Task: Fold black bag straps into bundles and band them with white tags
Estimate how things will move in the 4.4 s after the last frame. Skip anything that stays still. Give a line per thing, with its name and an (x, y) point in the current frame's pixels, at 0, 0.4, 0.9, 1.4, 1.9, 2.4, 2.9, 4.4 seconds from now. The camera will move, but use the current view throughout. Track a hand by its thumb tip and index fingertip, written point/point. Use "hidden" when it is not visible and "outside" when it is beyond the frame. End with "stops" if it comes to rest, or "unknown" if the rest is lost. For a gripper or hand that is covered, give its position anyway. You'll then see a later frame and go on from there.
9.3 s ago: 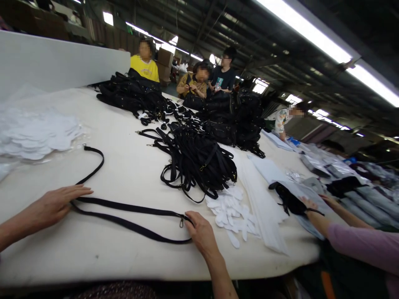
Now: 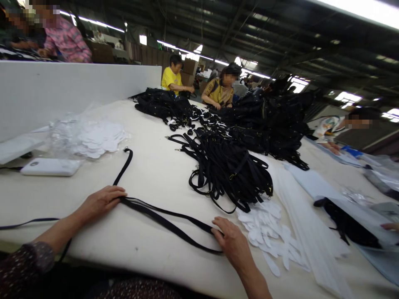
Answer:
left hand: (120, 199)/(126, 194) (117, 198)/(126, 192) (116, 193)/(126, 183) (163, 225)/(167, 220) (164, 225)/(168, 220) (187, 232)/(191, 230) (186, 237)/(188, 237) (186, 238)/(188, 239)
right hand: (214, 230)/(210, 223) (173, 223)/(170, 215) (169, 230)/(169, 218) (174, 232)/(174, 231) (216, 241)/(211, 238) (221, 256)/(217, 241) (237, 260)/(233, 246) (235, 255)/(230, 244)

